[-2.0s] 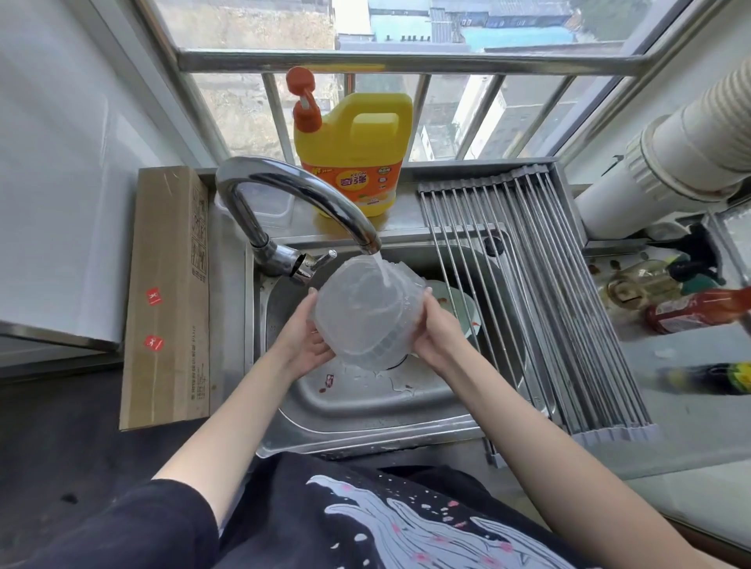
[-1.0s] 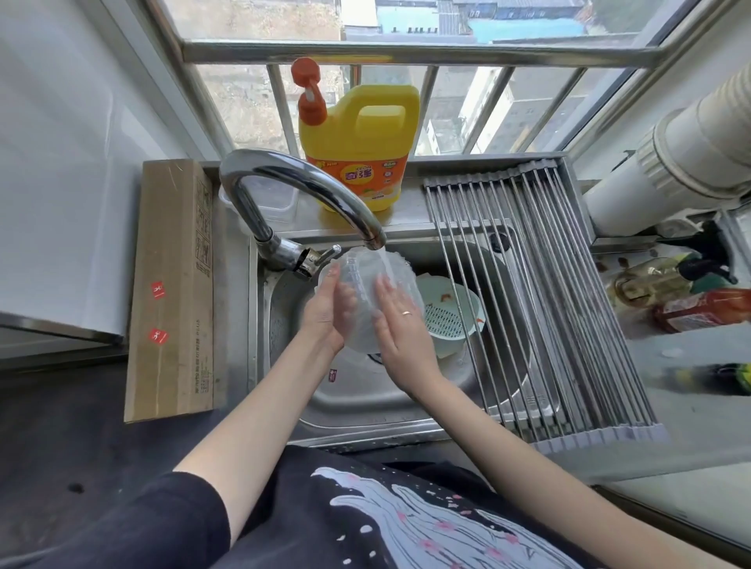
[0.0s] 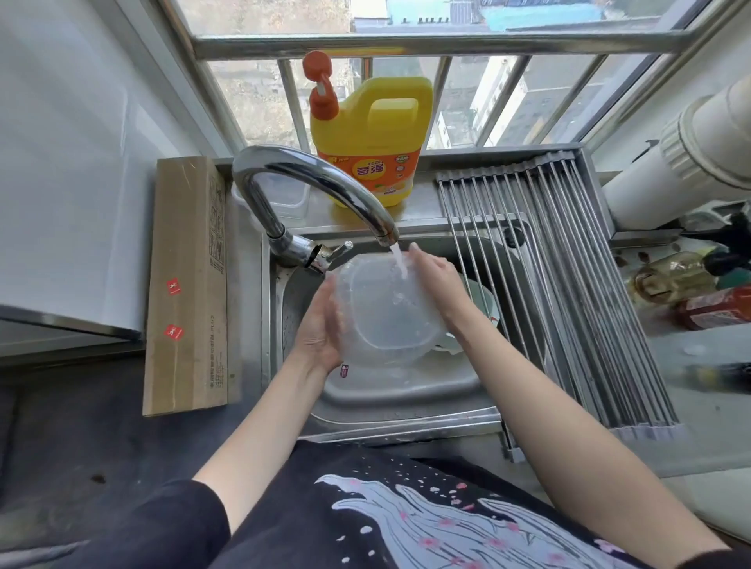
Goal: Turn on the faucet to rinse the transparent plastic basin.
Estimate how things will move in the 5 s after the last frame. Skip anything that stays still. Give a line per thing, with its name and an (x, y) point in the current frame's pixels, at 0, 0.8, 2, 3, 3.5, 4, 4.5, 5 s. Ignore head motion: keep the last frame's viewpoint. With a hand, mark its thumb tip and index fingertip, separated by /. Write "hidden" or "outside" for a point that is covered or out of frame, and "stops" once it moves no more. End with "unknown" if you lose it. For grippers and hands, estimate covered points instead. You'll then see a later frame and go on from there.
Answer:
transparent plastic basin: (386, 307) (390, 293) (400, 296) (379, 277) (400, 285) (392, 288) (376, 301) (401, 310)
left hand: (342, 270)/(368, 276) (345, 283)/(382, 277) (352, 251)/(379, 255) (410, 265)/(397, 297) (407, 335)/(373, 337) (332, 281)/(351, 287) (333, 302)/(338, 290) (373, 324)/(357, 320)
right hand: (405, 247)/(388, 265) (370, 300)/(366, 279) (441, 274)/(420, 262) (422, 296)/(387, 326) (446, 264)/(437, 273) (450, 274)/(439, 269) (438, 293)/(427, 310) (421, 286)/(438, 316)

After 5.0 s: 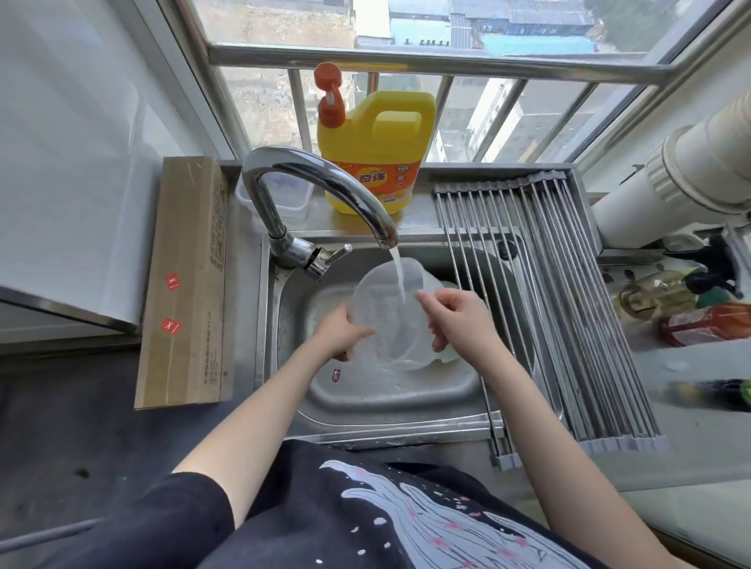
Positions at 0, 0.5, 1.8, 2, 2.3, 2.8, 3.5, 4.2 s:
transparent plastic basin: (397, 314) (404, 306) (346, 351) (359, 367) (358, 375) (371, 353) (412, 381) (505, 206)
left hand: (368, 328)/(353, 323) (383, 259)/(373, 260) (303, 301)/(315, 314) (334, 297)/(325, 334) (345, 302)/(321, 346) (316, 311)/(333, 321) (364, 334)/(386, 352) (503, 225)/(462, 205)
right hand: (417, 291)/(433, 321) (424, 342)/(418, 361) (409, 344)/(410, 338) (366, 345)/(381, 287) (359, 386)/(363, 318) (385, 337)/(416, 342) (459, 344)/(433, 356) (549, 202)/(553, 194)

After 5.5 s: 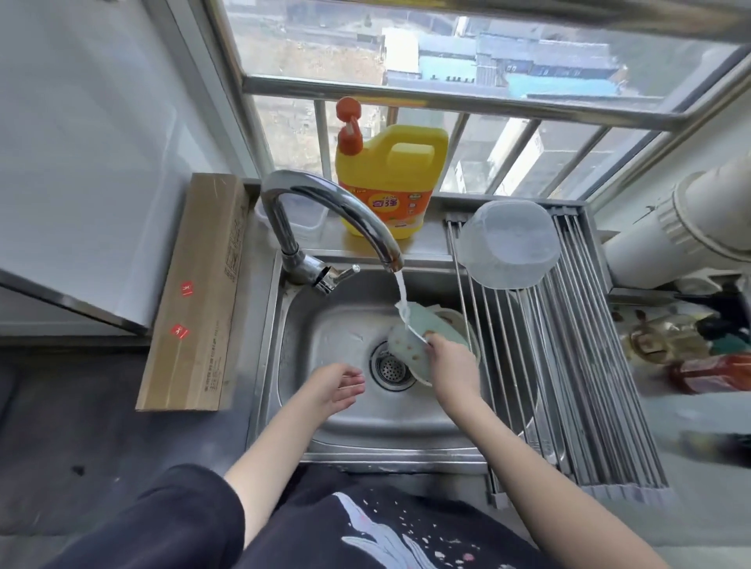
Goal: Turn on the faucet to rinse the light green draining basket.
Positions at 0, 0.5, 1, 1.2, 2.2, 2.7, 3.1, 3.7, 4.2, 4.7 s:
light green draining basket: (420, 338) (368, 330) (375, 319) (376, 317) (396, 295) (413, 287) (393, 300) (382, 323) (384, 327) (388, 339)
left hand: (356, 374)/(362, 378) (326, 327)/(323, 332) (346, 325)/(342, 317) (343, 329)/(339, 321) (368, 321)/(365, 322) (387, 323)/(391, 339) (367, 340)/(373, 349) (355, 355)/(360, 363) (360, 359)/(364, 364) (366, 368)/(372, 380)
right hand: (440, 350)/(433, 349) (399, 398)/(382, 381) (392, 359)/(371, 318) (404, 349)/(388, 303) (431, 330)/(432, 305) (398, 355)/(386, 312) (392, 372)/(367, 327) (409, 361)/(389, 322) (416, 352)/(399, 317) (421, 369)/(409, 335)

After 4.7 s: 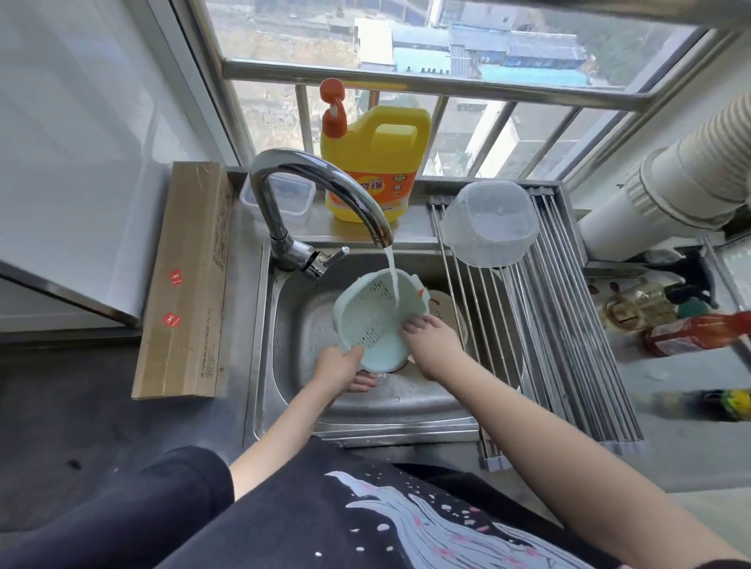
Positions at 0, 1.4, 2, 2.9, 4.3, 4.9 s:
light green draining basket: (380, 319) (391, 298) (406, 290) (394, 282) (390, 307) (363, 302)
left hand: (360, 348)/(366, 359) (359, 296)/(349, 308) (367, 297)/(370, 309) (370, 315)/(372, 322) (349, 327)/(348, 338) (324, 320)/(322, 331)
right hand: (413, 346)/(400, 315) (439, 358)/(427, 339) (405, 350)/(397, 304) (375, 357)/(380, 312) (427, 321)/(420, 280) (380, 337)/(373, 303)

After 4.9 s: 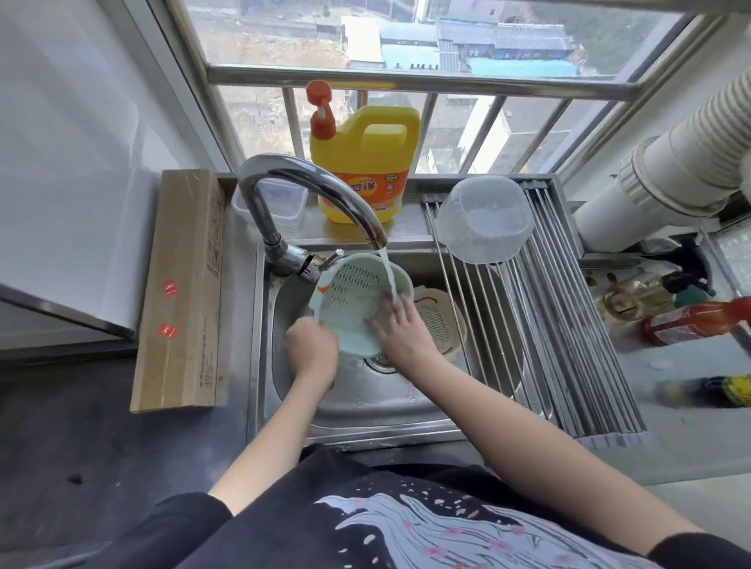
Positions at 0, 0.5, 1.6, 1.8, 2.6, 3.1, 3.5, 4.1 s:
light green draining basket: (361, 304) (371, 302) (388, 306) (390, 305) (390, 255) (392, 250) (398, 232) (396, 235)
left hand: (322, 324)/(321, 335) (336, 327)/(354, 343) (335, 299)/(321, 322) (361, 307)/(347, 319) (360, 288)/(362, 302) (363, 286)/(365, 295) (366, 267)/(371, 278) (368, 273)/(371, 287)
right hand: (379, 338)/(371, 304) (399, 349)/(381, 328) (441, 340)/(428, 326) (440, 327)/(432, 311) (392, 304)/(383, 292) (393, 302)/(389, 290) (444, 300)/(415, 267) (416, 305)/(407, 263)

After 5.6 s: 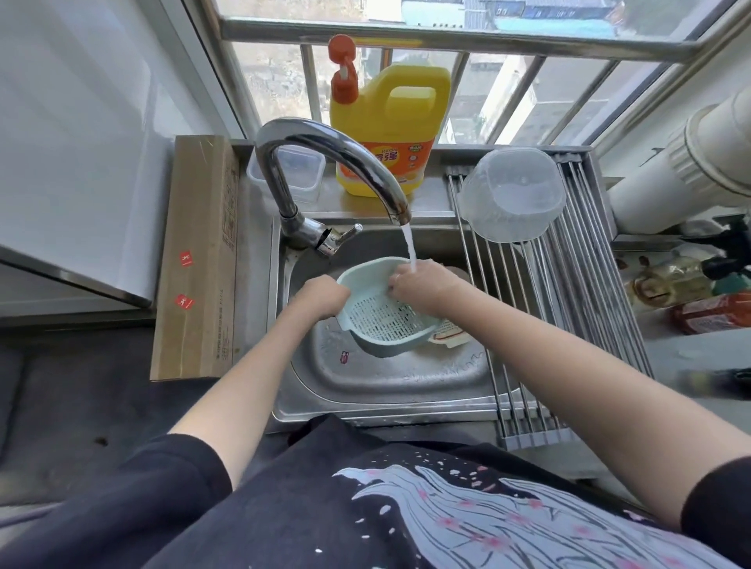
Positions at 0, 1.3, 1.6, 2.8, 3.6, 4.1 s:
light green draining basket: (387, 306) (411, 311) (418, 315) (409, 308) (384, 278) (382, 270)
left hand: (340, 292)/(335, 300) (364, 291)/(358, 308) (367, 296)/(363, 316) (390, 248)/(393, 274) (383, 239)/(397, 255) (374, 232)/(389, 238)
right hand: (408, 289)/(392, 287) (416, 280)/(405, 280) (420, 278)/(418, 276) (421, 258)/(427, 265) (443, 235)/(422, 241) (380, 325)/(363, 289)

